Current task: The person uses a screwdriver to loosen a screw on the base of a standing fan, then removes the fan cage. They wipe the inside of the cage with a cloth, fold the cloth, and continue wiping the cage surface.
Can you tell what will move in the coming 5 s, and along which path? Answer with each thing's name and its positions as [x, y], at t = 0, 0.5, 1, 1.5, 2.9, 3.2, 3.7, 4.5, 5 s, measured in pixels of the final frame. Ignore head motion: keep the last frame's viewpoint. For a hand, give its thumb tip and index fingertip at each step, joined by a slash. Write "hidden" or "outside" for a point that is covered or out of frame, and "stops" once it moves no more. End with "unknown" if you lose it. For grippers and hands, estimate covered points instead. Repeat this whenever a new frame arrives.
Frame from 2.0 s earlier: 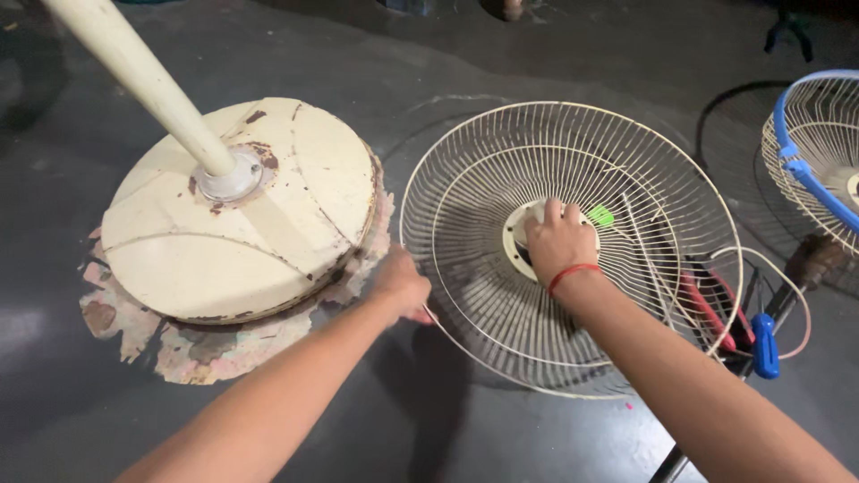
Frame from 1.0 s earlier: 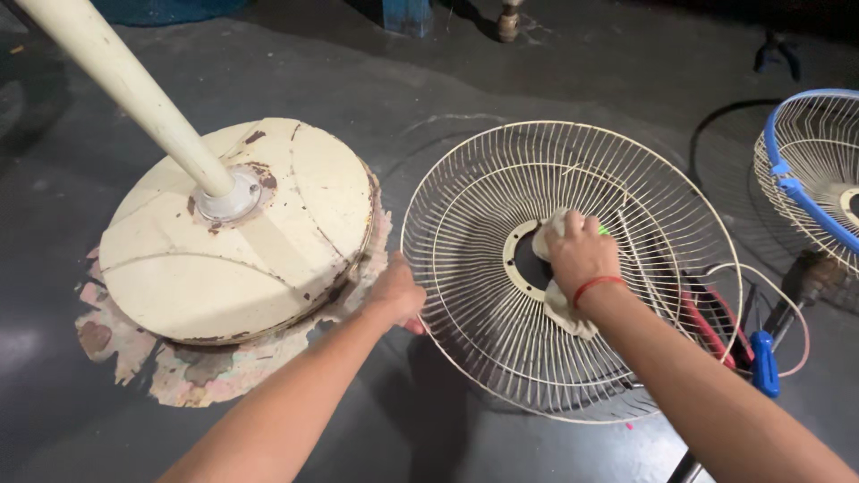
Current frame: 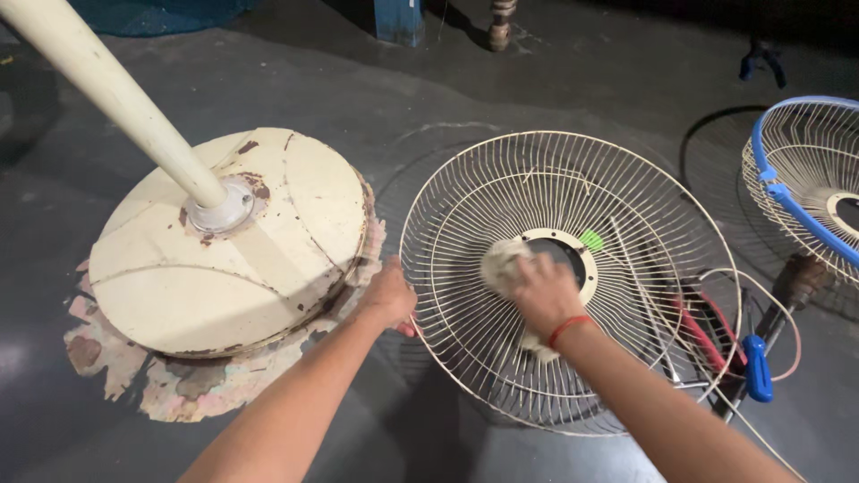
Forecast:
cream wire fan cage with green tag: [558, 278] [550, 280] [553, 272] [547, 273] [550, 269] [544, 268] [547, 255] [547, 257] [548, 262]
stained white cloth: [517, 284] [471, 308] [480, 275] [549, 237] [470, 279] [445, 288] [529, 233] [449, 278] [509, 226]
left hand: [407, 289]/[401, 270] [406, 264]/[396, 267] [399, 280]/[393, 263] [416, 300]/[408, 313] [396, 281]/[384, 290] [395, 271]/[381, 259] [404, 300]/[395, 279] [394, 284]/[377, 256] [418, 309]/[419, 313]
right hand: [532, 323]/[521, 295] [435, 305]/[422, 266] [491, 298]/[473, 282] [555, 250]/[507, 205] [443, 267]/[432, 229] [427, 322]/[406, 279] [519, 248]/[515, 223] [449, 306]/[430, 288] [518, 254]/[500, 222]

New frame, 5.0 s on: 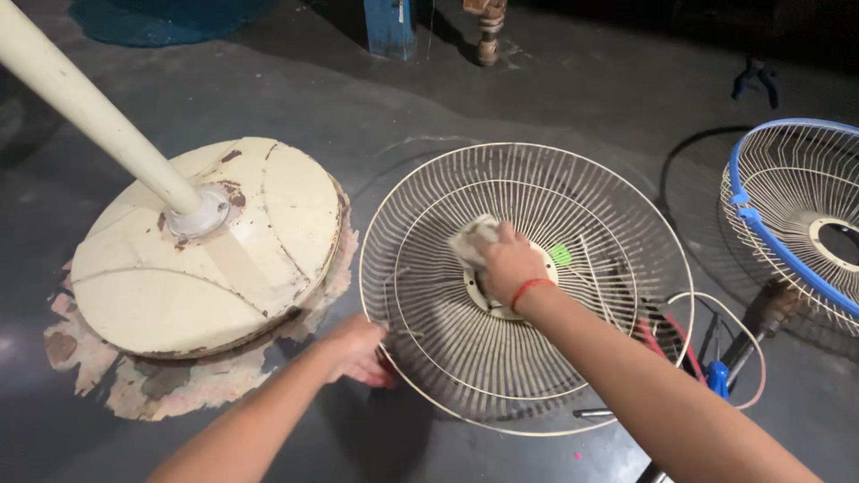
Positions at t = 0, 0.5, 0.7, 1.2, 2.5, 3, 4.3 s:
cream wire fan cage with green tag: [519, 284] [525, 291] [522, 285] [517, 287] [518, 292] [517, 288] [506, 270]
stained white cloth: [481, 247] [432, 313] [449, 291] [454, 309] [426, 336] [452, 293] [501, 251]
left hand: [386, 328]/[390, 332] [365, 302]/[357, 275] [363, 306]/[362, 278] [373, 303]/[367, 314] [377, 289]/[364, 281] [369, 302]/[362, 280] [375, 323]/[358, 299]
right hand: [488, 275]/[472, 242] [417, 345]/[392, 318] [460, 324]/[446, 304] [439, 320]/[433, 271] [400, 350]/[380, 307] [468, 322]/[455, 301] [499, 278]/[489, 256]

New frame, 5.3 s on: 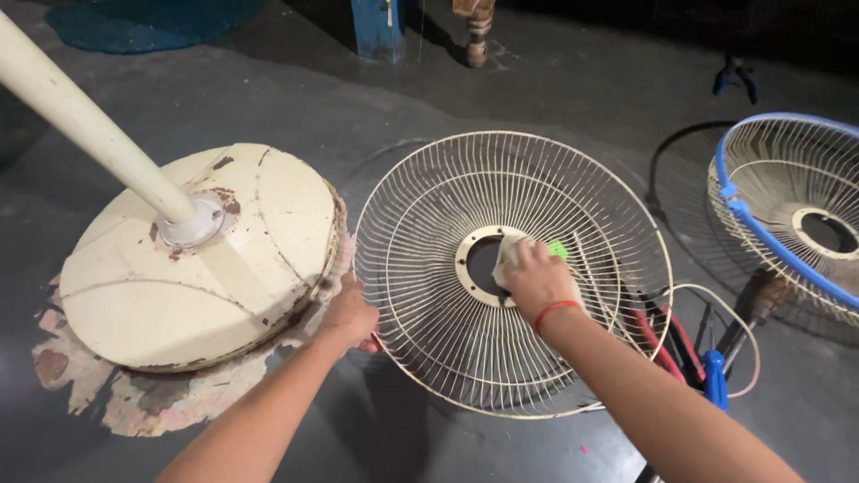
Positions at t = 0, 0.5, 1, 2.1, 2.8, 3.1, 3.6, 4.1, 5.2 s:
cream wire fan cage with green tag: [507, 271] [512, 274] [514, 279] [516, 272] [512, 270] [514, 274] [524, 280] [520, 281] [515, 279]
stained white cloth: [521, 260] [430, 318] [455, 287] [445, 290] [419, 317] [437, 291] [450, 300] [434, 298] [494, 314]
left hand: [368, 313]/[355, 283] [367, 287]/[351, 271] [362, 297]/[364, 270] [364, 302]/[357, 270] [369, 294]/[354, 258] [362, 301]/[347, 261] [373, 279]/[362, 278] [362, 291]/[358, 267] [366, 297]/[360, 267]
right hand: [515, 280]/[506, 253] [411, 335]/[394, 296] [477, 313]/[460, 300] [464, 311]/[449, 299] [396, 357]/[374, 327] [457, 308]/[433, 293] [425, 315]/[413, 269] [445, 325]/[415, 296] [495, 348]/[500, 289]

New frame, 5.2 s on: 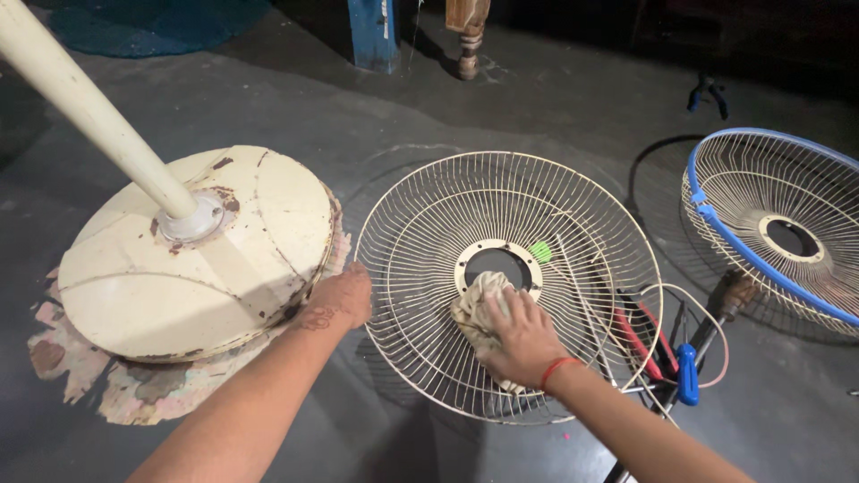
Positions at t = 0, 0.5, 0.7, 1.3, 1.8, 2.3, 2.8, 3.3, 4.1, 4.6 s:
stained white cloth: [483, 317] [486, 307] [487, 301] [502, 302] [467, 310] [446, 304] [454, 309] [486, 269] [498, 283] [485, 282]
left hand: [357, 300]/[351, 270] [361, 289]/[360, 268] [444, 292]/[437, 240] [478, 310]/[475, 293] [378, 307]/[392, 302] [425, 304]/[430, 281] [448, 302]/[441, 286] [430, 241]/[422, 202] [391, 330]/[414, 300] [425, 336]/[437, 320]
right hand: [484, 350]/[489, 292] [489, 320]/[485, 285] [488, 301]/[490, 279] [515, 275]/[503, 277] [569, 309]/[568, 292] [491, 287]/[485, 253] [507, 276]/[514, 263] [578, 284]/[565, 248] [619, 334]/[618, 317] [564, 357]/[591, 348]

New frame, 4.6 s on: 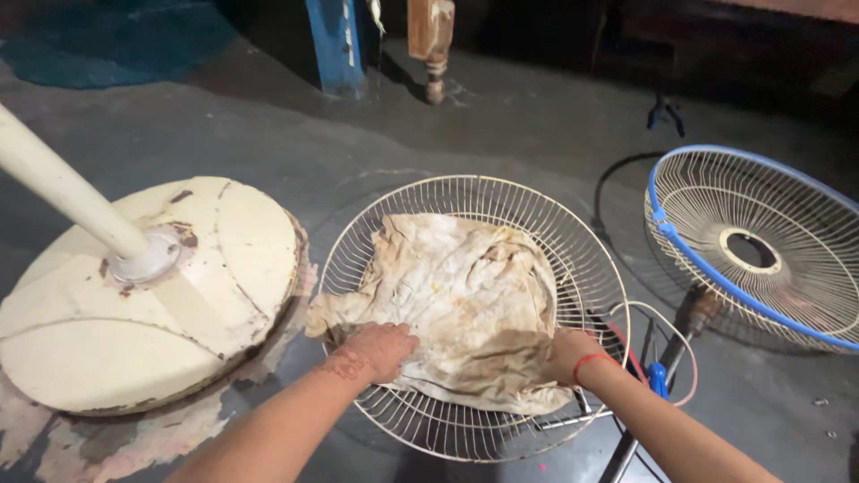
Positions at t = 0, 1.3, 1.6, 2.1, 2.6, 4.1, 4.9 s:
stained white cloth: [456, 309] [461, 299] [466, 296] [481, 290] [500, 276] [510, 114] [466, 328]
left hand: [396, 368]/[408, 350] [346, 281]/[338, 280] [368, 331]/[364, 318] [357, 328]/[351, 324] [368, 250]/[367, 254] [316, 2]/outside [305, 384]/[332, 362]
right hand: [537, 382]/[564, 371] [594, 297]/[579, 277] [579, 293]/[578, 254] [610, 300]/[620, 261] [654, 246]/[649, 231] [819, 24]/outside [621, 444]/[616, 432]

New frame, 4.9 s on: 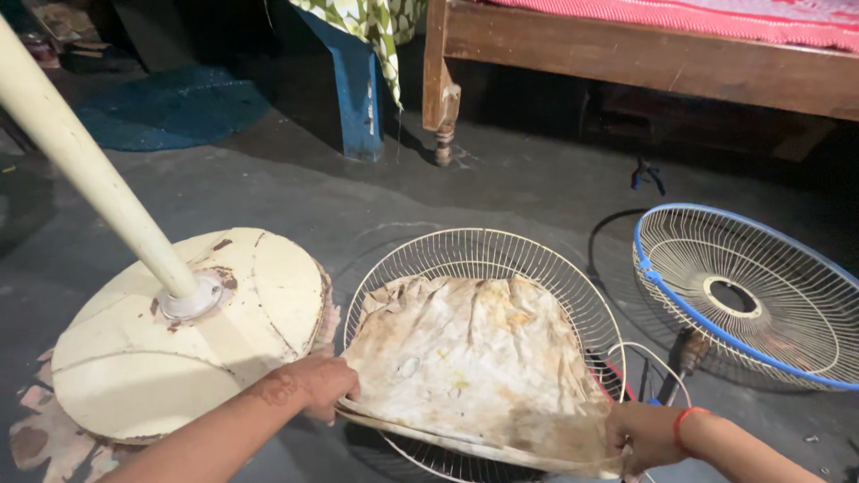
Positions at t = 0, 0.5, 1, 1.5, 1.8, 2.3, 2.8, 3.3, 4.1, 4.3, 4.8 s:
stained white cloth: [476, 369] [475, 379] [470, 378] [470, 378] [473, 378] [476, 379] [477, 375] [499, 288] [509, 318] [496, 331] [481, 360]
left hand: [326, 424]/[350, 403] [363, 338]/[363, 332] [364, 349]/[361, 340] [371, 353]/[369, 343] [375, 347]/[372, 343] [384, 351]/[368, 344] [378, 320]/[385, 306] [370, 263]/[374, 231] [381, 247]/[372, 253] [401, 270]/[389, 273] [509, 293]/[488, 296]
right hand: [629, 482]/[623, 471] [561, 363]/[573, 352] [553, 394]/[584, 353] [560, 370]/[561, 366] [551, 361]/[558, 364] [562, 352]/[576, 352] [586, 338]/[575, 322] [641, 297]/[620, 267] [654, 277]/[642, 290] [615, 294]/[609, 304] [522, 287]/[491, 297]

